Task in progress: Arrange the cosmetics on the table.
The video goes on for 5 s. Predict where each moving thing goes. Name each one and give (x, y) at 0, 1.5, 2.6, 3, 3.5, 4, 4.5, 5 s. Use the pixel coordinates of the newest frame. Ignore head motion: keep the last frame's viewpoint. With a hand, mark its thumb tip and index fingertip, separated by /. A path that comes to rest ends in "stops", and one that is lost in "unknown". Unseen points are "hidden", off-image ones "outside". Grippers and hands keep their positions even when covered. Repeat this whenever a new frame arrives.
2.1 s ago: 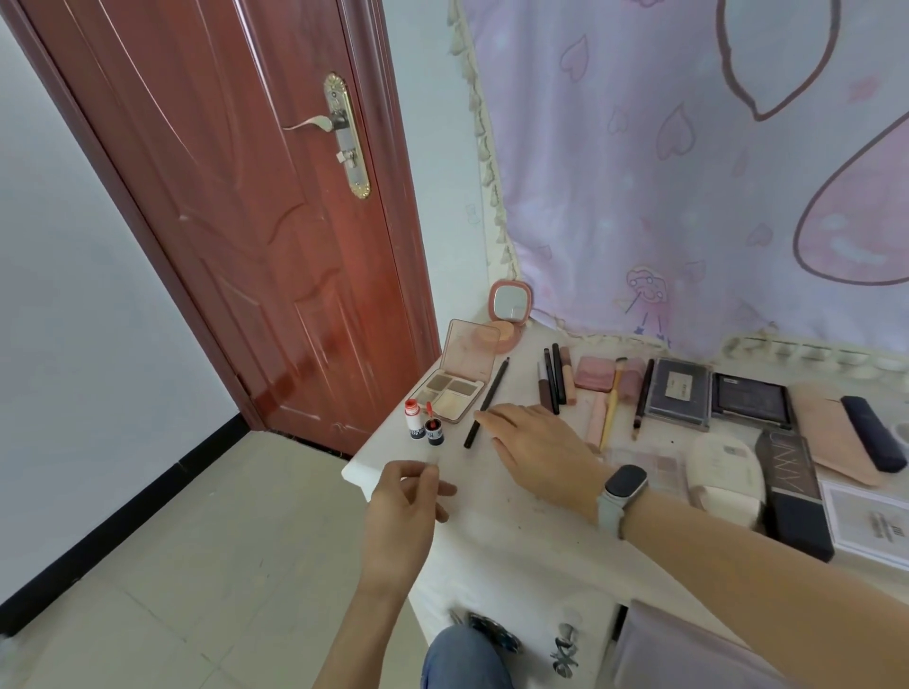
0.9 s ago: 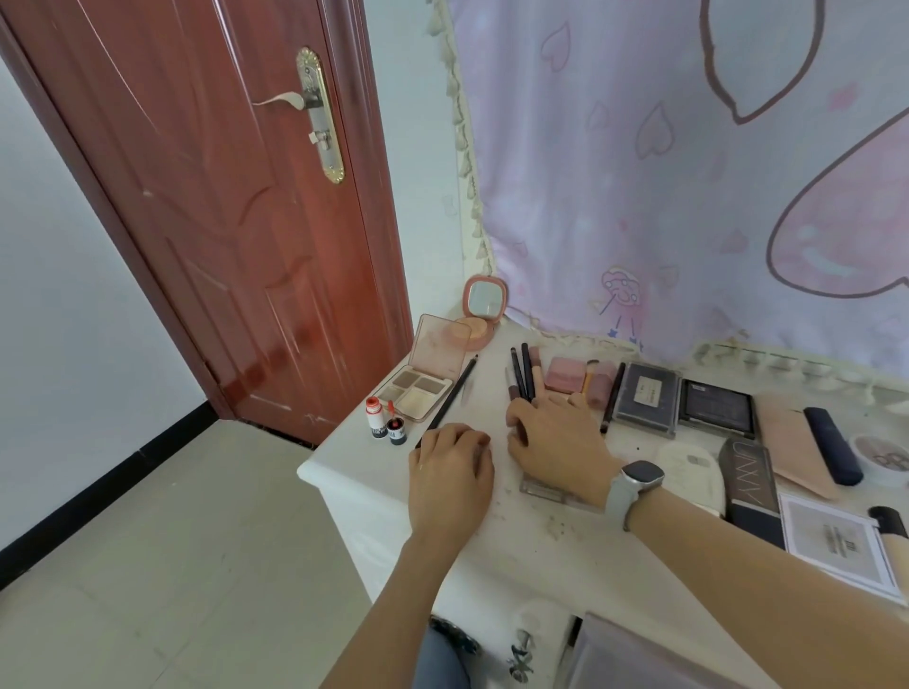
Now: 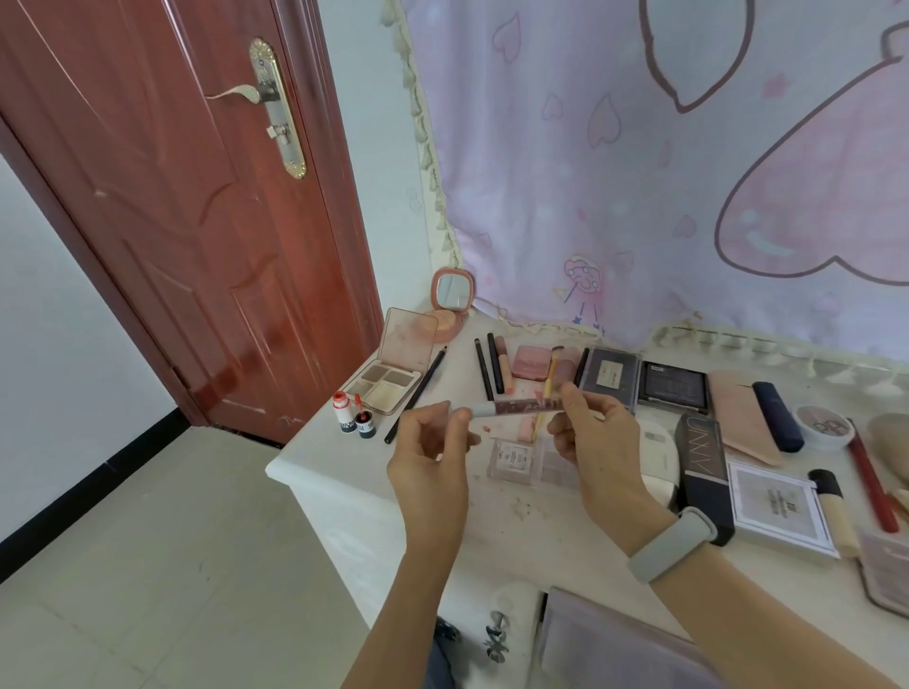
mauve lip gloss tube: (527, 406) (492, 433) (468, 408) (424, 397) (398, 385) (403, 407) (433, 406) (427, 412)
silver-capped lip gloss wand: (480, 411) (444, 442) (402, 431) (404, 424) (399, 418) (475, 377) (488, 386) (470, 413)
left hand: (457, 408)/(455, 412) (429, 423)/(432, 460) (395, 442)/(432, 444) (399, 441)/(437, 443) (401, 428)/(436, 423) (403, 445)/(418, 435) (412, 459)/(428, 445) (403, 446)/(412, 433)
right hand: (566, 379)/(565, 389) (508, 426)/(502, 425) (458, 416)/(454, 409) (448, 425)/(453, 411) (407, 450)/(420, 452) (475, 420)/(480, 422) (493, 417)/(509, 418) (481, 432)/(480, 417)

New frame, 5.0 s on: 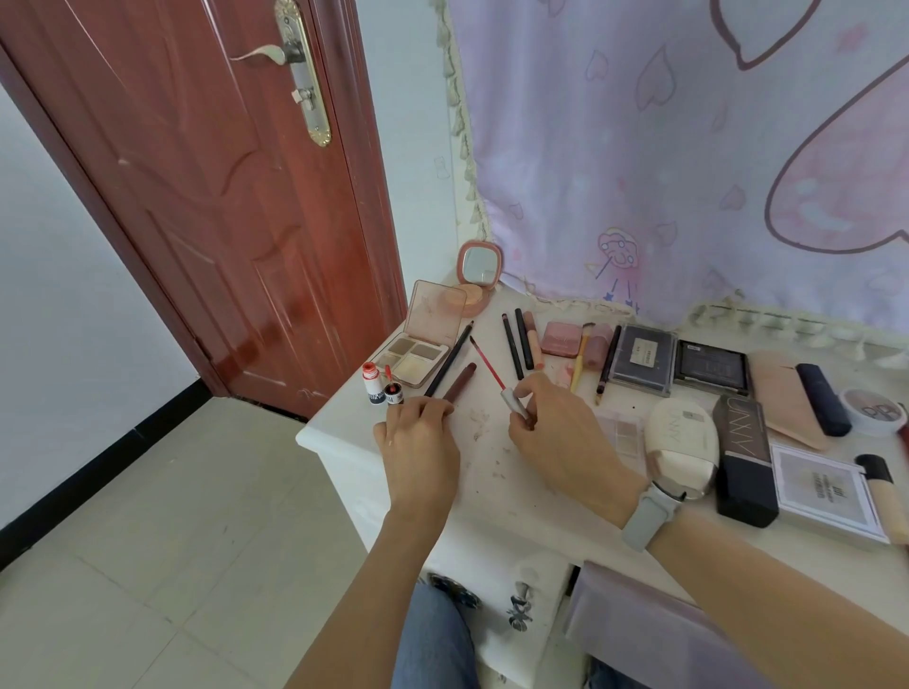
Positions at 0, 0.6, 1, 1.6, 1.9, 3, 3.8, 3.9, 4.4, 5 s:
silver-capped lip gloss wand: (501, 386) (492, 388) (494, 396) (489, 392) (482, 399) (469, 393) (465, 373) stops
slim black eyeliner pen: (513, 348) (513, 348) (513, 348) (513, 348) (513, 348) (513, 348) (500, 344) (495, 341) (528, 409) (575, 446)
slim black eyeliner cap: hidden hidden hidden hidden hidden hidden hidden hidden (565, 382) (595, 421)
left hand: (432, 418)/(441, 405) (433, 411)/(437, 401) (429, 412)/(433, 402) (433, 410)/(437, 402) (432, 409)/(435, 401) (435, 410)/(432, 401) (436, 418)/(433, 405) (438, 418)/(433, 404) (509, 409)/(484, 366) (535, 443)/(532, 459)
right hand: (512, 406)/(511, 391) (503, 406)/(503, 402) (499, 405)/(502, 411) (498, 404)/(496, 397) (497, 410)/(494, 408) (478, 405)/(479, 396) (518, 360)/(529, 357) (525, 351)/(533, 353) (576, 359)/(575, 367) (601, 399)/(595, 399)

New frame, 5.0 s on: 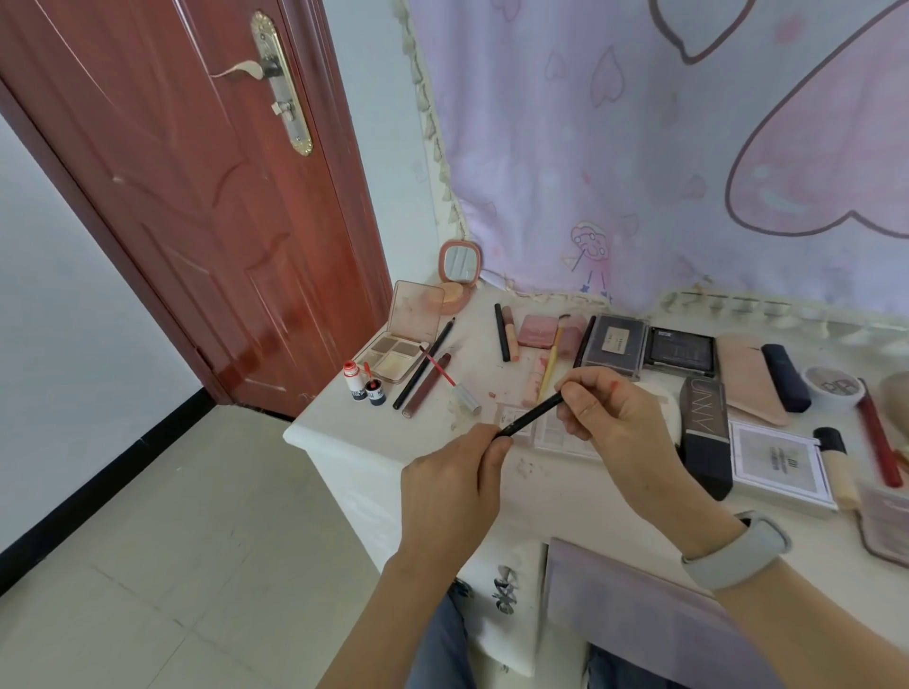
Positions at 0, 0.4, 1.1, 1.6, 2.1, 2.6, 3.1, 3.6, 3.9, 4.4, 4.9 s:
slim black eyeliner pen: (517, 423) (517, 424) (488, 410) (491, 303) (477, 315) (469, 318) stops
slim black eyeliner cap: (548, 403) (546, 406) (568, 363) (563, 289) (502, 300) (480, 309) stops
thicker black eyeliner pen: (501, 332) (501, 332) (501, 332) (501, 332) (501, 332) (501, 332) (511, 317) (504, 316) (513, 292) (532, 350) (497, 344)
thicker black eyeliner cap: hidden hidden hidden hidden hidden hidden hidden hidden (546, 269) (557, 323) (583, 274)
left hand: (497, 428)/(498, 443) (507, 429)/(516, 421) (488, 421)/(501, 391) (482, 305)/(481, 302) (487, 318)/(483, 315) (514, 326)/(510, 336) (519, 316)/(501, 321) (496, 305)/(493, 309) (487, 286)/(504, 265) (541, 338)/(554, 337) (486, 359)/(507, 358)
right hand: (561, 384)/(552, 383) (558, 391)/(549, 389) (596, 346)/(590, 344) (578, 285)/(581, 282) (521, 294)/(512, 294) (510, 284)/(500, 276) (544, 295)/(523, 300) (560, 281)/(542, 282) (557, 270)/(549, 278) (549, 301)/(557, 312) (595, 260)/(594, 265)

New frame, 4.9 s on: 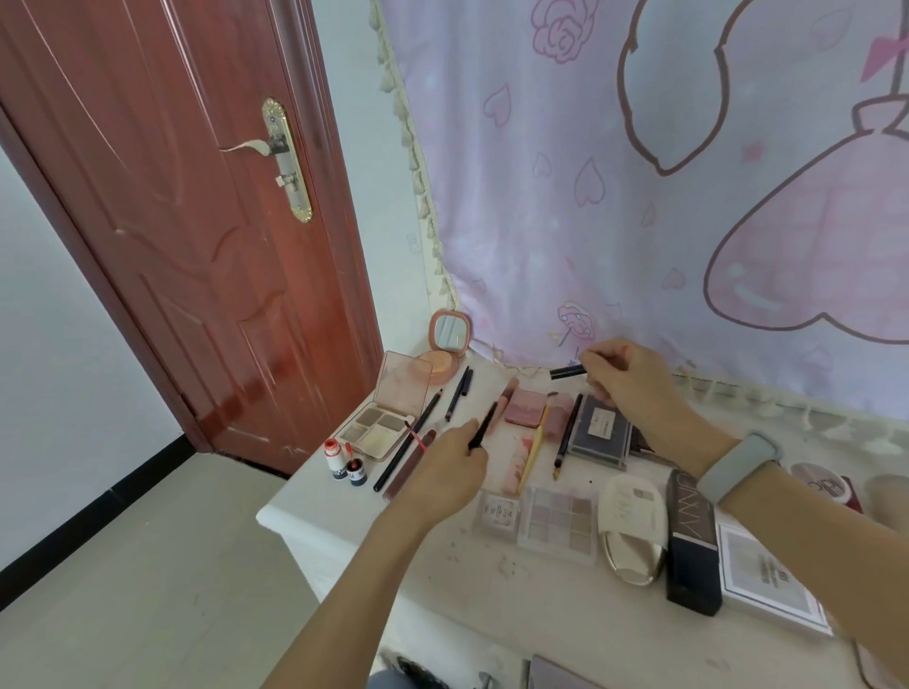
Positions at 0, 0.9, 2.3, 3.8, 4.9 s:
thicker black eyeliner pen: (483, 426) (480, 382) (474, 397) stops
thicker black eyeliner cap: (567, 372) (495, 383) (487, 395) stops
peach lip gloss tube: (503, 403) (503, 403) (487, 406) (311, 542) (312, 465)
dusty pink lip gloss applicator cap: (510, 386) (510, 386) (536, 400) (486, 474) (347, 484)
left hand: (471, 445)/(492, 445) (490, 390)/(479, 400) (467, 404)/(456, 406) (292, 542)/(315, 546) (322, 481)/(326, 475)
right hand: (580, 352)/(579, 358) (508, 369)/(497, 372) (546, 386)/(533, 396) (508, 472)/(480, 464) (343, 483)/(357, 488)

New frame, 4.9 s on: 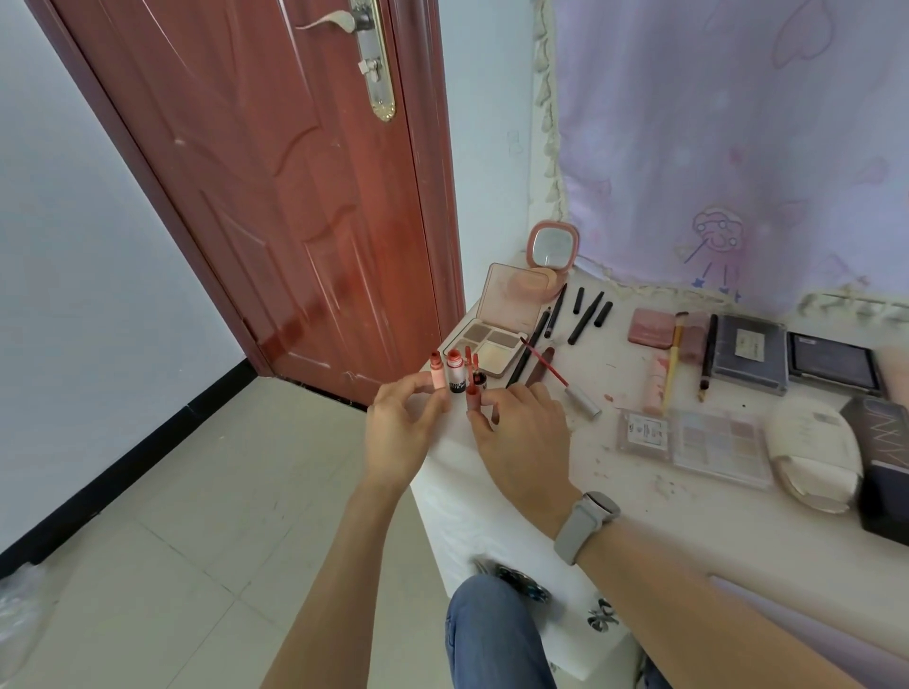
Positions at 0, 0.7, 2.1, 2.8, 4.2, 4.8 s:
pale pink patterned lipstick: (656, 381) (656, 381) (682, 459) (719, 448) (776, 279) (651, 274)
pale pink lipstick cap: hidden hidden (638, 472) (653, 446) (629, 309) (607, 299)
left hand: (444, 393)/(448, 387) (436, 420)/(425, 400) (663, 473)/(660, 449) (698, 445)/(695, 423) (643, 304)/(648, 300) (611, 287)/(602, 289)
right hand: (472, 394)/(481, 402) (487, 407)/(501, 392) (696, 410)/(710, 429) (740, 437)/(747, 436) (744, 298)/(733, 289) (637, 291)/(631, 290)

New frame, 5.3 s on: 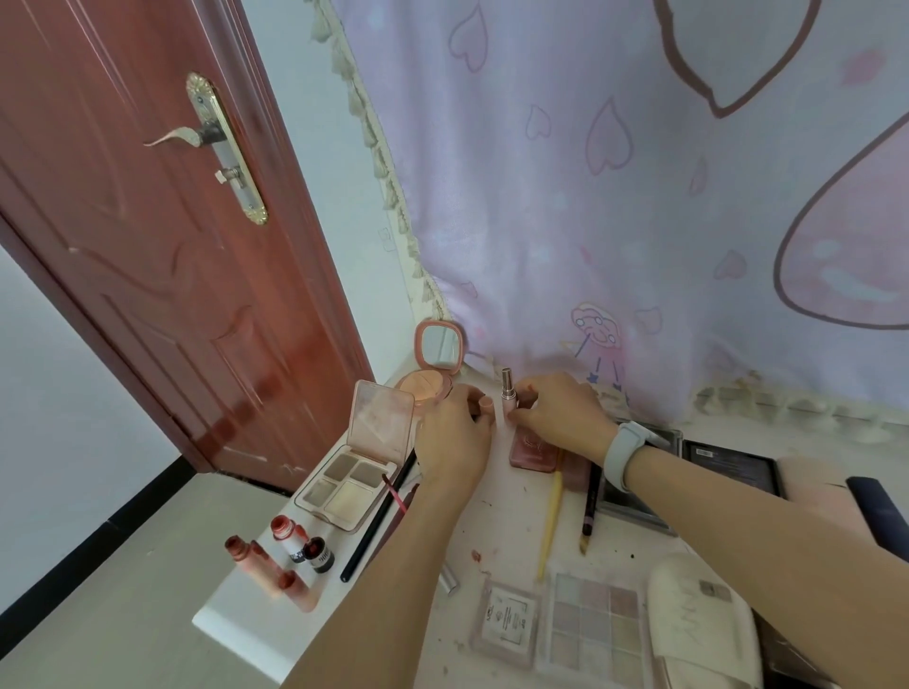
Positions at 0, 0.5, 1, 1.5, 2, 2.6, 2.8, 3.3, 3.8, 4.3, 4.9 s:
pink square blush compact: (533, 450) (533, 450) (530, 446) (502, 582) (507, 676) (526, 623) (538, 517) (538, 410) (544, 414) stops
yellow makeup brush: (552, 510) (552, 510) (552, 510) (552, 510) (552, 510) (552, 510) (552, 510) (552, 510) (552, 510) (546, 522) (530, 502)
left hand: (482, 399)/(483, 397) (493, 401)/(485, 400) (486, 438)/(475, 416) (474, 530)/(528, 543) (485, 624)/(505, 584) (501, 553)/(545, 576) (513, 483)/(553, 496) (506, 453)/(511, 444) (531, 495)/(517, 447) (533, 499)/(512, 466) (458, 547)/(464, 518)
right hand: (506, 405)/(502, 404) (500, 401)/(503, 409) (523, 462)/(518, 411) (505, 610)/(481, 541) outside/(516, 647) (575, 529)/(547, 534) (589, 427)/(572, 435) (590, 357)/(585, 369) (583, 365)/(566, 342) (555, 483)/(529, 475) (555, 485)/(544, 480)

